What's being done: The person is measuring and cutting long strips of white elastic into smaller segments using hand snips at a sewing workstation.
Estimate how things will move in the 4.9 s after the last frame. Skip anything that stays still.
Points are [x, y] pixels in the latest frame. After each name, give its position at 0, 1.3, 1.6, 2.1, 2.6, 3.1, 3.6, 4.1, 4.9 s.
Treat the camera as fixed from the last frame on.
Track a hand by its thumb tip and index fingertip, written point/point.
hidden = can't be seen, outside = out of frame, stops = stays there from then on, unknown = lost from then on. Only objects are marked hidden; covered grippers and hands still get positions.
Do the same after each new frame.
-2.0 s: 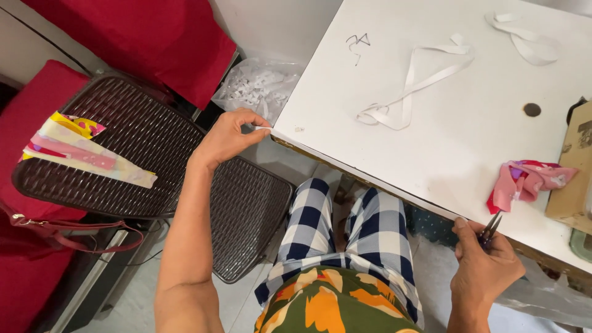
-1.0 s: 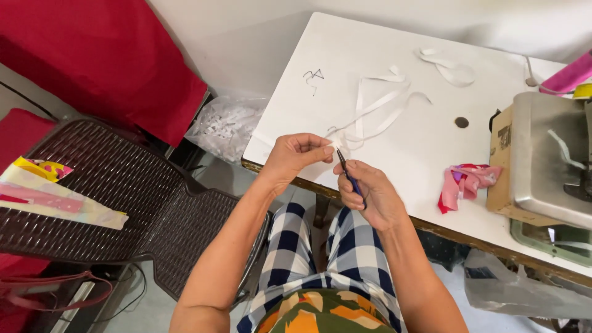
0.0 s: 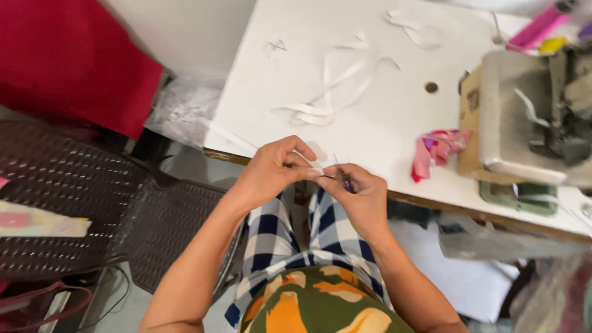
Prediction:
blue-handled thread snips: [343, 178] [419, 200] [422, 199] [421, 198] [420, 200] [462, 53] [317, 159] [313, 155] [325, 148]
long white elastic strip: [313, 166] [303, 174] [298, 175] [299, 169] [298, 170] [302, 121] [291, 124] [289, 131] [296, 150]
left hand: [315, 175]/[316, 157] [233, 166]/[219, 167] [212, 166]/[198, 164] [196, 149]/[198, 144] [196, 147]/[198, 146] [265, 127]/[266, 120] [291, 131]/[289, 123] [293, 136]/[290, 126] [304, 164]/[302, 139]
right hand: [318, 178]/[325, 166] [399, 193]/[399, 195] [402, 191]/[403, 193] [399, 193]/[399, 193] [397, 193]/[398, 195] [439, 40]/[454, 40] [310, 144]/[302, 149] [303, 137]/[300, 144] [308, 156]/[312, 155]

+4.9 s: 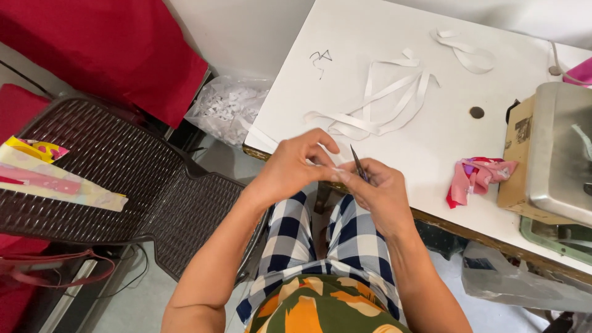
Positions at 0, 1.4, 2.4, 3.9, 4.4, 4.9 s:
blue-handled thread snips: [360, 166] [442, 224] [442, 224] [342, 176] [339, 173] [338, 166]
long white elastic strip: [331, 165] [332, 176] [331, 177] [325, 135] [319, 140] [320, 147]
left hand: [338, 180]/[339, 155] [251, 147]/[251, 143] [239, 144]/[244, 139] [321, 142]/[317, 120] [323, 153]/[315, 133] [326, 153]/[316, 133]
right hand: [342, 172]/[345, 171] [427, 217]/[425, 220] [425, 214]/[425, 218] [341, 161]/[327, 166] [334, 155]/[323, 164] [334, 151]/[326, 167]

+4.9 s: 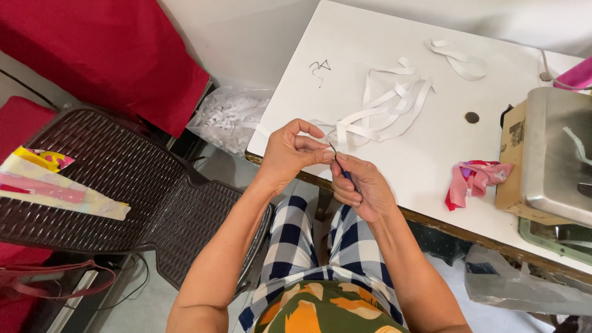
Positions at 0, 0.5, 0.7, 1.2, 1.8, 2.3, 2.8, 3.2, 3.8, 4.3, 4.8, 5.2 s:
blue-handled thread snips: [343, 168] [334, 140] [325, 113] [338, 31] [443, 190] [451, 218] [454, 216] [453, 218] [461, 200] [342, 132] [300, 123] [299, 126]
long white elastic strip: [326, 151] [313, 143] [303, 117] [275, 61] [322, 176] [325, 179] [331, 168] [332, 172] [330, 164] [287, 100] [279, 110] [274, 108]
left hand: [331, 156]/[321, 137] [318, 152]/[317, 117] [304, 122]/[310, 97] [242, 82]/[240, 84] [237, 135]/[237, 141] [244, 159]/[242, 156] [244, 141]/[242, 137] [242, 142]/[243, 136] [235, 133]/[239, 133] [281, 104]/[284, 103] [284, 109]/[287, 106] [283, 110]/[284, 106]
right hand: [339, 154]/[332, 170] [322, 146]/[325, 143] [314, 122]/[317, 126] [323, 45]/[325, 57] [417, 187]/[410, 201] [436, 213]/[431, 218] [437, 212]/[435, 213] [435, 213]/[436, 216] [443, 199]/[441, 205] [343, 99]/[340, 108] [295, 106]/[288, 120] [292, 109]/[289, 124]

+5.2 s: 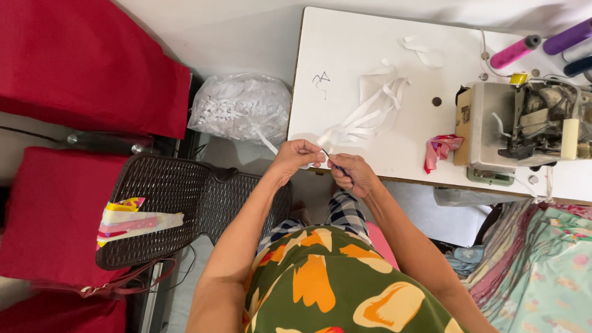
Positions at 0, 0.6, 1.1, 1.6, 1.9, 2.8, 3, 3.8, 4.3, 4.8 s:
blue-handled thread snips: [337, 166] [364, 178] [423, 187] [490, 213] [551, 220] [407, 193] [386, 192] [429, 185] [430, 183] [432, 180]
long white elastic strip: [316, 155] [347, 183] [350, 184] [405, 198] [374, 181] [350, 184] [355, 194] [354, 174] [348, 175] [350, 173]
left hand: [324, 158]/[321, 151] [340, 190]/[339, 181] [301, 189]/[296, 188] [317, 209]/[309, 209] [229, 171]/[221, 171] [303, 211]/[310, 161] [361, 211]/[367, 191] [300, 172]/[296, 170] [286, 170]/[284, 166] [284, 165]/[284, 163]
right hand: [330, 156]/[329, 164] [354, 181]/[355, 185] [413, 186]/[410, 189] [509, 195]/[487, 204] [574, 204]/[566, 201] [389, 194]/[385, 196] [374, 192]/[371, 195] [418, 182]/[417, 184] [418, 182]/[419, 184] [422, 178]/[421, 182]

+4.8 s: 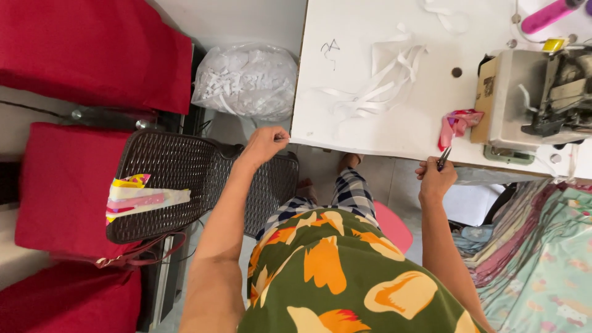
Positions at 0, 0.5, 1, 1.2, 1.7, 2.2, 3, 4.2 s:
blue-handled thread snips: [443, 159] [389, 136] [344, 143] [345, 142] [356, 141] [432, 168] [434, 170] [344, 155]
long white elastic strip: [356, 151] [327, 115] [329, 123] [326, 124] [332, 147] [350, 154] [352, 153] [328, 135]
left hand: [287, 143]/[287, 141] [324, 121]/[324, 116] [330, 127]/[328, 120] [330, 127]/[324, 119] [340, 141]/[337, 135] [286, 155]/[282, 154] [286, 145]/[286, 141] [329, 136]/[329, 135]
right hand: [432, 157]/[431, 161] [389, 120]/[382, 119] [340, 126]/[332, 139] [338, 122]/[332, 137] [338, 147]/[344, 143] [418, 162]/[422, 164] [423, 163]/[428, 164] [342, 140]/[332, 150]

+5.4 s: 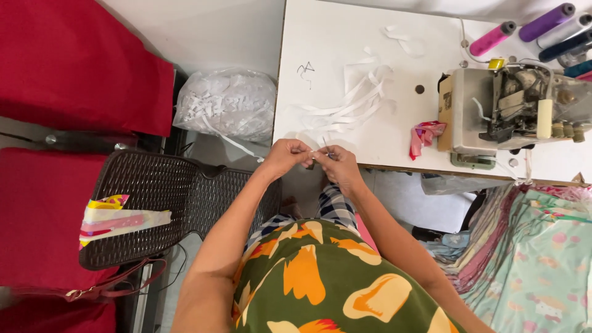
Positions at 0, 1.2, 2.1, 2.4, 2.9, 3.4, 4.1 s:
blue-handled thread snips: [329, 152] [412, 172] [411, 172] [436, 143] [323, 164] [315, 155] [326, 158]
long white elastic strip: [312, 154] [332, 164] [335, 165] [330, 141] [301, 140] [300, 147] [312, 159]
left hand: [310, 155]/[313, 153] [272, 163]/[272, 161] [268, 160]/[268, 160] [275, 148]/[274, 153] [301, 141]/[301, 140] [306, 145]/[306, 144] [316, 159]/[315, 152]
right hand: [315, 152]/[318, 156] [400, 170]/[401, 172] [400, 170]/[401, 172] [422, 139]/[421, 148] [320, 152]/[314, 156] [312, 145]/[308, 152] [315, 165]/[320, 161]

